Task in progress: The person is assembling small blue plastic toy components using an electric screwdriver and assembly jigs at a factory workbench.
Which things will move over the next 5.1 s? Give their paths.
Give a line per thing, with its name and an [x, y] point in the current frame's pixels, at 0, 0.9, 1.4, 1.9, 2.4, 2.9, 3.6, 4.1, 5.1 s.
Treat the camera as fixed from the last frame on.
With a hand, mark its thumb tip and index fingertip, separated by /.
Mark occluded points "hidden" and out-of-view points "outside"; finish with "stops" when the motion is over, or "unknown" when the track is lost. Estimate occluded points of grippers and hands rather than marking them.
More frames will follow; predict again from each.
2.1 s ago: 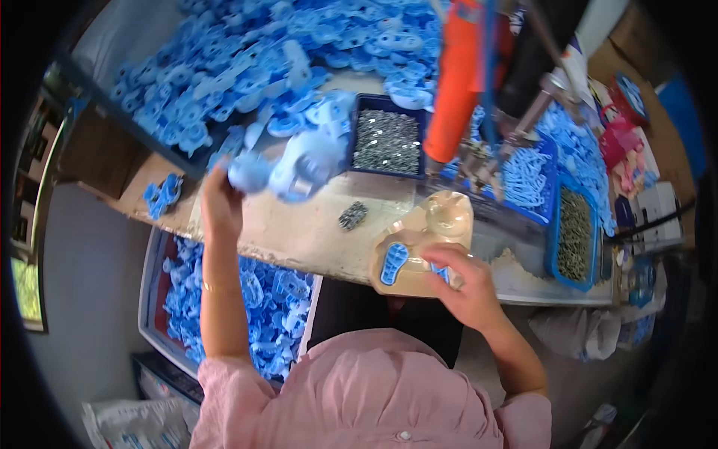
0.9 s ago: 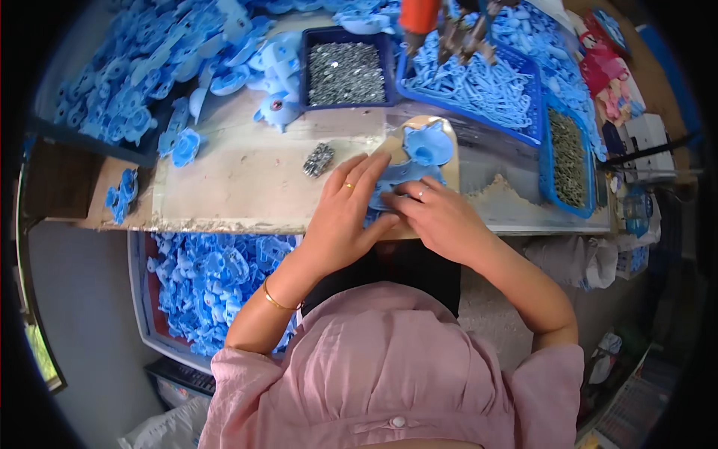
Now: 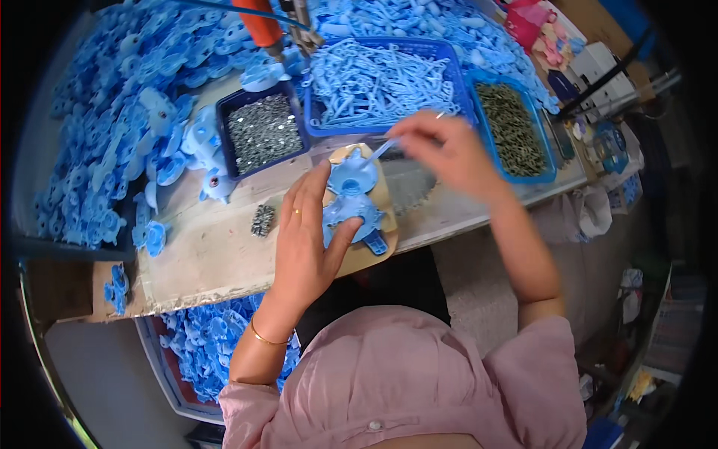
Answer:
blue toy body shell: [353, 204] [354, 202] [354, 202] [354, 202] [354, 202] [349, 217] [346, 215] [342, 217] [315, 234]
orange electric screwdriver: [260, 22] [260, 22] [260, 22] [260, 22] [260, 22] [260, 22] [260, 22] [260, 22] [318, 23]
thin blue plastic link rod: [381, 150] [346, 215] [353, 219] [365, 224] [367, 231] [346, 225] [343, 223] [344, 224] [318, 232]
small metal spring: hidden hidden [513, 129] [384, 202] [381, 221] [369, 215] hidden hidden hidden
left hand: [354, 219]/[339, 170] [342, 223]/[343, 216] [348, 228]/[349, 222] [366, 226]/[358, 219] [367, 229]/[356, 222] [354, 240]/[341, 216] [329, 231]/[319, 213] [331, 228]/[323, 226] [267, 143]/[258, 145]
right hand: [408, 139]/[398, 132] [513, 135]/[511, 125] [514, 130]/[514, 126] [388, 205]/[387, 198] [381, 218]/[386, 222] [372, 219]/[367, 201] [368, 214]/[361, 201] [358, 208]/[346, 193] [277, 73]/[287, 22]

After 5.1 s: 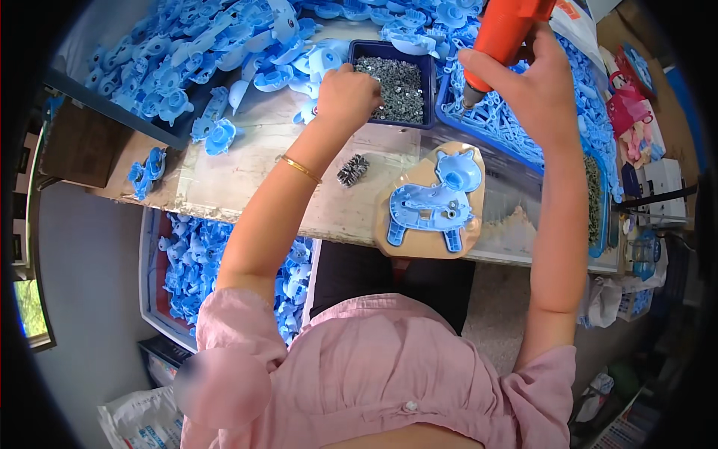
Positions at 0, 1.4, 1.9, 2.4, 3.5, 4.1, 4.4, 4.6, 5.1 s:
blue toy body shell: [434, 202] [434, 202] [463, 226] [484, 182] [416, 208] [429, 206] [446, 203] stops
orange electric screwdriver: [505, 34] [546, 83] [474, 83] [453, 102] [472, 114] [455, 82] stops
black auto-feed screwdriver: [503, 86] [503, 86] [503, 86] [503, 86] hidden hidden [521, 46] [571, 80] [569, 117]
left hand: [380, 103]/[369, 100] [445, 195]/[439, 184] [429, 206]/[431, 195] [410, 212]/[414, 201] [418, 210]/[405, 172] [413, 221]/[396, 178] [434, 249]/[441, 224] [434, 242]/[443, 222] [435, 235]/[442, 222]
right hand: [471, 54]/[490, 19] [463, 105]/[463, 83] [430, 143]/[429, 108] [412, 167]/[413, 122] [401, 150]/[413, 133] [539, 102]/[517, 81] unknown

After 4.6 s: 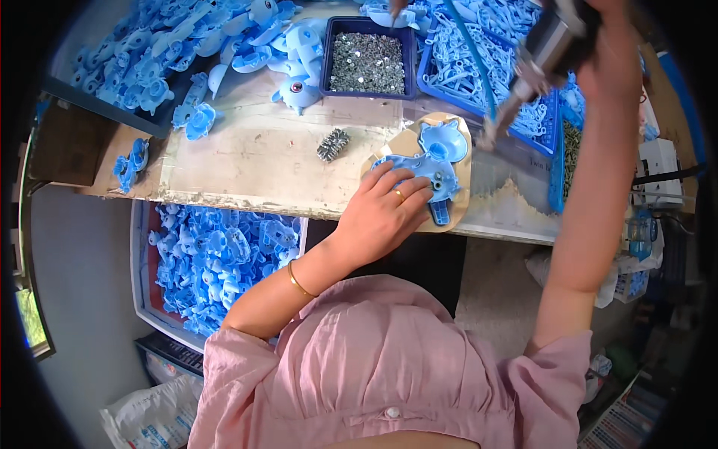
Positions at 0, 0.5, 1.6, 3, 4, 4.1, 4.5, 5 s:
black auto-feed screwdriver: [555, 39] [555, 81] [579, 48] outside stops
blue toy leg piece: hidden hidden hidden [498, 166] [346, 174] [349, 174] [365, 176] [383, 191]
left hand: [421, 216]/[429, 193] [421, 208]/[427, 194] [416, 204]/[418, 191] [484, 203]/[520, 183] [348, 192]/[346, 165] [348, 191]/[346, 163] [349, 208]/[361, 185] [371, 222]/[388, 196]

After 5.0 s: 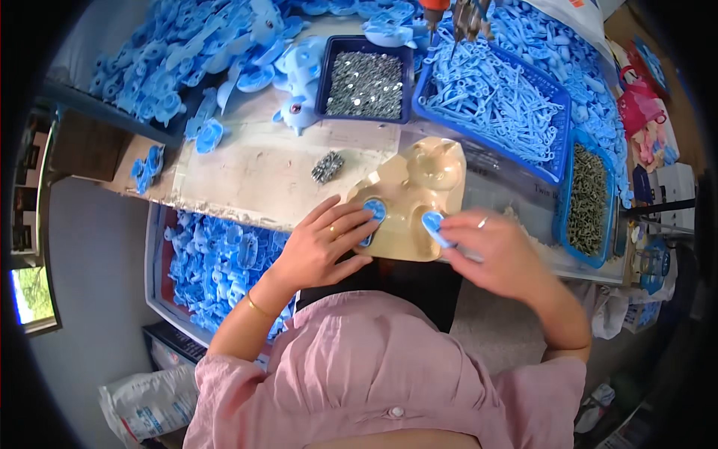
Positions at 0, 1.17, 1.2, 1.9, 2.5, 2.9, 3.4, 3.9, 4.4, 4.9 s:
blue toy body shell: hidden [233, 46] [230, 47] [439, 189] [413, 193] [417, 202] [418, 203] [417, 192] stops
beige assembly jig: [409, 204] [401, 208] [401, 208] [395, 207] [409, 210] stops
blue toy leg piece: [371, 219] [355, 237] stops
blue toy leg piece: [438, 228] [424, 227] [423, 228] [426, 245] stops
thin blue plastic link rod: hidden hidden hidden hidden hidden hidden [543, 132] [438, 223] [440, 234] [421, 235]
small metal spring: hidden hidden hidden hidden hidden hidden hidden hidden [588, 197] [446, 220]
left hand: [359, 248]/[375, 224] [184, 68]/[194, 68] [179, 73]/[189, 71] [365, 223]/[357, 157] [376, 233]/[383, 176] [383, 231]/[394, 182] [394, 226]/[404, 175] [406, 227]/[423, 206] [413, 231]/[426, 218] [423, 230]/[418, 223]
right hand: [453, 245]/[446, 227] [425, 246]/[426, 241] [422, 245]/[423, 240] [423, 241]/[412, 225] [408, 240]/[391, 220] [524, 135]/[521, 124] [540, 132]/[534, 124] [582, 205]/[585, 195] [589, 197]/[591, 191] [458, 224]/[447, 205]

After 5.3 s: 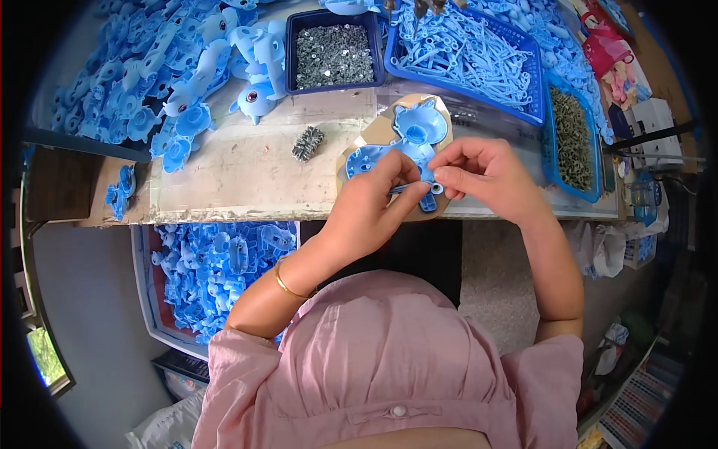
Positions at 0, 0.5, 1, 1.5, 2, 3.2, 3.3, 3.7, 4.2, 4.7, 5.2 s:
blue toy body shell: [406, 148] [406, 148] [398, 158] [402, 159] [396, 163] [384, 158] [384, 158] [384, 158] [384, 163] [368, 170] [369, 172]
orange electric screwdriver: outside outside outside outside outside outside outside [477, 5] [466, 25] [420, 45] [417, 45]
thin blue plastic link rod: [420, 187] [420, 185] [389, 164] [395, 168] [389, 169] [382, 164] [382, 164] [382, 164] hidden hidden hidden
small metal spring: [434, 177] [431, 184] [420, 165] hidden hidden hidden hidden hidden hidden hidden hidden
left hand: [421, 189]/[411, 184] [421, 200]/[417, 185] [379, 175]/[374, 139] [376, 176]/[374, 165] [379, 173]/[374, 163] [338, 62]/[328, 62] [349, 70]/[342, 67] [405, 141]/[396, 128] [397, 164]/[384, 122] [386, 180]/[363, 131] [386, 177]/[364, 130]
right hand: [438, 174]/[430, 170] [437, 191]/[429, 180] [422, 162]/[423, 146] [421, 174]/[417, 163] [385, 116]/[393, 94] outside outside [424, 55]/[428, 14] [377, 61]/[379, 29] [344, 97]/[349, 72] [343, 98]/[348, 74]

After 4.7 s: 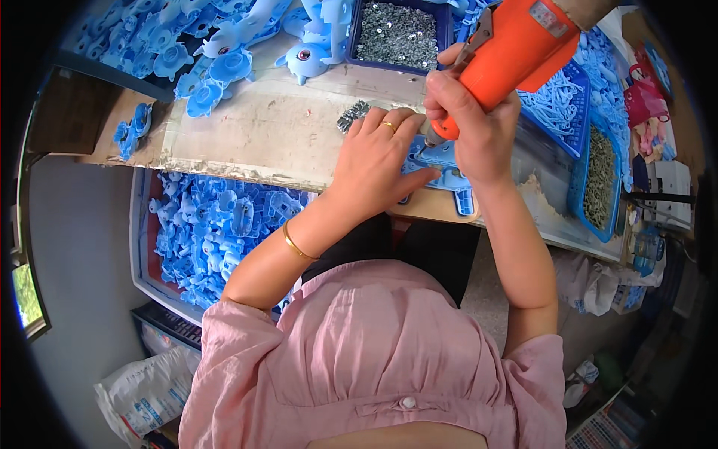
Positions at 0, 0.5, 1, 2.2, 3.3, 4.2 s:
blue toy body shell: [435, 163] [434, 164] [436, 166] [468, 156] [499, 161] hidden
orange electric screwdriver: [510, 56] [508, 56] [501, 59] outside stops
black auto-feed screwdriver: hidden hidden hidden [602, 47] [618, 61] hidden
left hand: [429, 174]/[418, 119] [428, 171]/[418, 118] [426, 173]/[415, 121] [442, 208]/[454, 182] [442, 196]/[448, 183] [375, 207]/[395, 161]

